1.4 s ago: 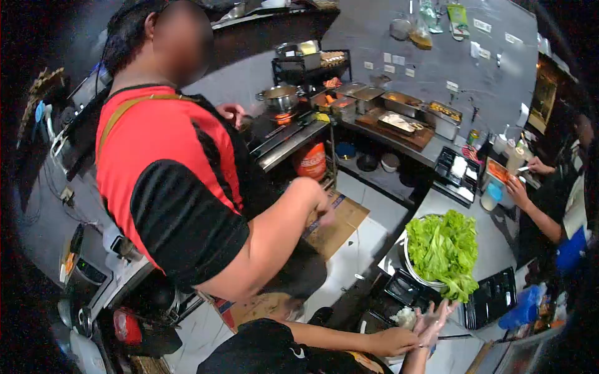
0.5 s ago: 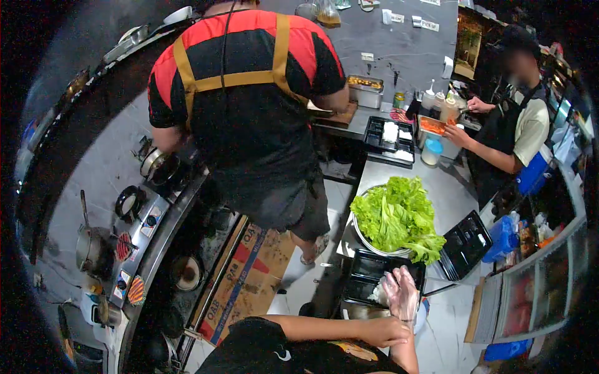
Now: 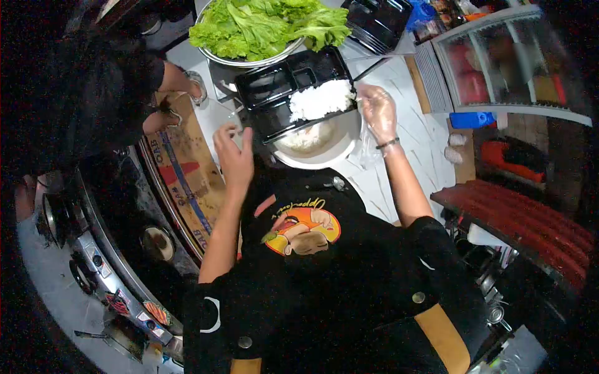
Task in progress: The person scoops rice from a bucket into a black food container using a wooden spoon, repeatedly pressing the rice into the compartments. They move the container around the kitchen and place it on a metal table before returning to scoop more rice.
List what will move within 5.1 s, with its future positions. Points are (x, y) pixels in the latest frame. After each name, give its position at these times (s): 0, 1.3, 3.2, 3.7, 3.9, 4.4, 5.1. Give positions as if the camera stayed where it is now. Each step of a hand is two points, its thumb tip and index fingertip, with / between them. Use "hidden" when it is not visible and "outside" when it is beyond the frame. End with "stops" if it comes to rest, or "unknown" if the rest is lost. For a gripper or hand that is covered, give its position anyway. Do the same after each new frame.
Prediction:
black compartment food container: (296, 92) (299, 91) (297, 98) (344, 163) (350, 194) (302, 153) (277, 107)
left hand: (255, 128)/(245, 125) (251, 98)/(245, 101) (238, 87)/(247, 88) (301, 134)/(306, 138) (309, 175)/(318, 172) (243, 127)/(252, 136) (217, 88)/(229, 95)
right hand: (360, 97)/(357, 89) (322, 110)/(319, 108) (282, 147)/(283, 135) (338, 224)/(338, 220) (381, 261)/(392, 251) (342, 217)/(351, 202) (316, 162)/(310, 149)

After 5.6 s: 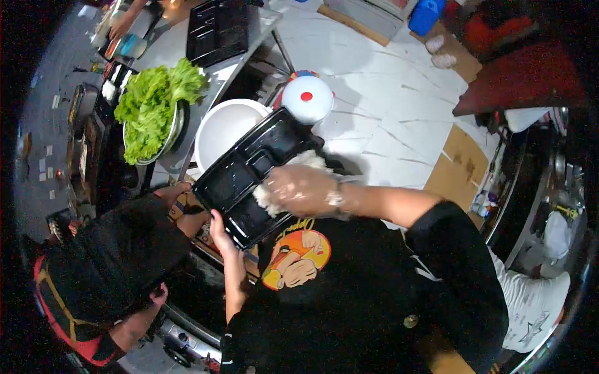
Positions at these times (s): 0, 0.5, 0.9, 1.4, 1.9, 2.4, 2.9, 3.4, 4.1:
black compartment food container: (260, 176) (262, 185) (255, 186) (234, 194) (215, 183) (180, 187) (98, 117) (113, 84) (114, 82)
left hand: (212, 206)/(224, 202) (214, 225)/(227, 220) (214, 220)/(223, 215) (202, 222)/(208, 217) (184, 215)/(191, 209) (156, 228)/(164, 220) (81, 152)/(91, 145) (94, 105)/(103, 108) (91, 100)/(91, 105)
right hand: (284, 200)/(280, 196) (276, 194)/(275, 190) (277, 193)/(270, 189) (263, 189)/(240, 189) (244, 183)/(227, 174) (230, 147)/(223, 144) (270, 124)/(275, 119) (245, 152)/(250, 145) (239, 150)/(242, 144)

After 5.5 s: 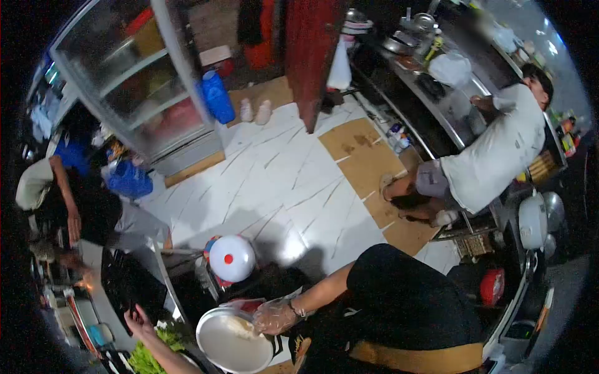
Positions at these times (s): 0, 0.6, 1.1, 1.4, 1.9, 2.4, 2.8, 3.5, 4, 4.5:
black compartment food container: (131, 285) (290, 289) (440, 269) (523, 219) (532, 185) (515, 223) (494, 258) outside outside outside
left hand: (125, 307)/(131, 308) (285, 351)/(277, 342) (405, 300)/(398, 296) (443, 276)/(434, 276) (481, 248)/(477, 249) (540, 307)/(539, 302) outside/(497, 370) outside outside outside
right hand: (267, 330)/(263, 328) (381, 260)/(371, 252) (472, 269)/(468, 270) (531, 232)/(533, 232) (535, 196)/(540, 193) (525, 213)/(528, 211) (494, 257)/(490, 254) outside (241, 319)/(240, 314) (244, 330)/(243, 325)

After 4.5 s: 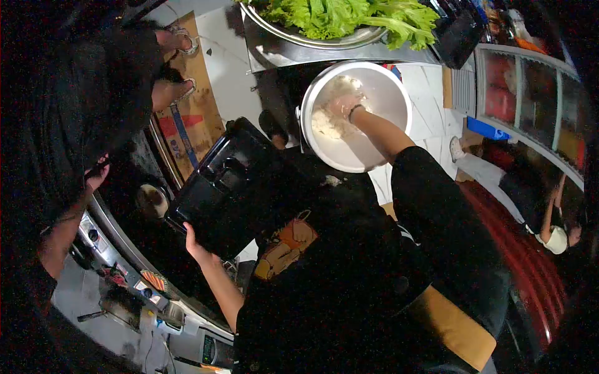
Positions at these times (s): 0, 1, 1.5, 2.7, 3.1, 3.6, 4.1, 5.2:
black compartment food container: (234, 187) (244, 167) (239, 167) (265, 177) (298, 175) (301, 171) (287, 167) (328, 140)
wooden rice spoon: (335, 105) (361, 121) (343, 118) (392, 128) (375, 149) (358, 156) (376, 161) (400, 162)
left hand: (185, 220)/(196, 207) (192, 208)/(203, 190) (193, 212)/(203, 193) (214, 217)/(224, 194) (233, 198)/(252, 178) (236, 195)/(256, 171) (209, 189)/(235, 164) (244, 150)/(270, 129)
right hand: (333, 106)/(335, 104) (370, 125)/(353, 121) (348, 117)/(341, 110) (406, 140)/(397, 130) (398, 151)/(373, 140) (373, 151)/(360, 151) (393, 151)/(376, 137) (418, 170)/(418, 161)

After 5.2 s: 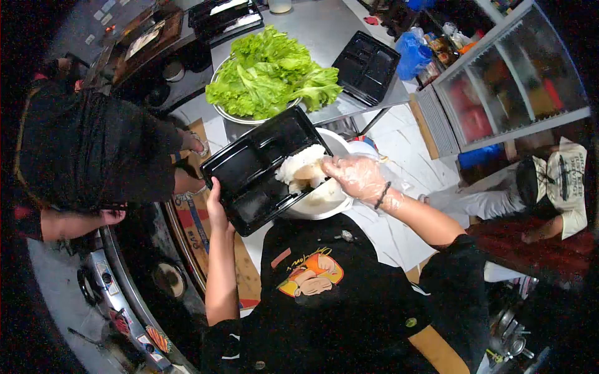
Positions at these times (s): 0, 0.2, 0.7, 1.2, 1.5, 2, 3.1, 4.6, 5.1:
black compartment food container: (269, 170) (278, 164) (247, 190) (237, 176) (241, 171) (251, 175) (275, 179) (330, 226) (324, 225)
wooden rice spoon: (320, 169) (350, 159) (353, 159) (323, 162) hidden hidden hidden hidden hidden
left hand: (214, 174)/(232, 167) (227, 174)/(242, 168) (193, 193)/(203, 185) (177, 173)/(191, 166) (190, 157)/(206, 155) (206, 161)/(219, 160) (225, 149)/(237, 153) (304, 180)/(310, 188) (300, 188)/(308, 196)
right hand: (337, 170)/(331, 162) (360, 169)/(348, 159) (345, 170)/(346, 153) (335, 149)/(326, 141) (316, 141)/(284, 137) (306, 153)/(299, 149) (336, 184)/(331, 173) (397, 246)/(387, 232) (371, 244)/(368, 234)

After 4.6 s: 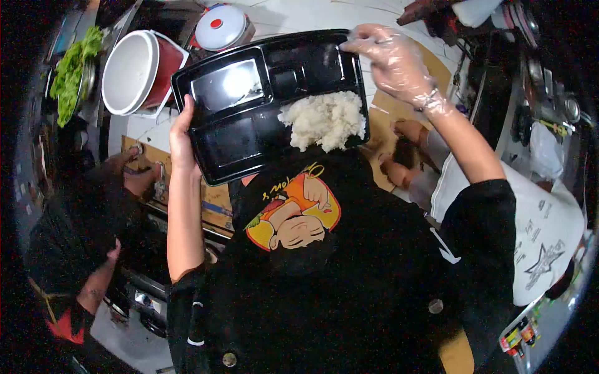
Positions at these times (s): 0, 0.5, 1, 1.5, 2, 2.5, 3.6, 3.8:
black compartment food container: (270, 103) (269, 107) (271, 106) (272, 106) (297, 95) (203, 97) (191, 153) (200, 177)
wooden rice spoon: hidden hidden hidden hidden (135, 49) (135, 49) (135, 49) (211, 59)
left hand: (190, 93)/(213, 91) (198, 103)/(222, 100) (206, 91)/(230, 94) (205, 97)/(227, 100) (232, 95)/(249, 97) (142, 143)/(158, 126) (164, 211)/(173, 195) (182, 239)/(189, 224)
right hand: (378, 57)/(348, 50) (349, 82)/(334, 73) (362, 75)/(337, 69) (356, 84)/(335, 74) (350, 77)/(345, 72) (262, 34)/(258, 26) (229, 16)/(225, 19) (239, 57)/(241, 55)

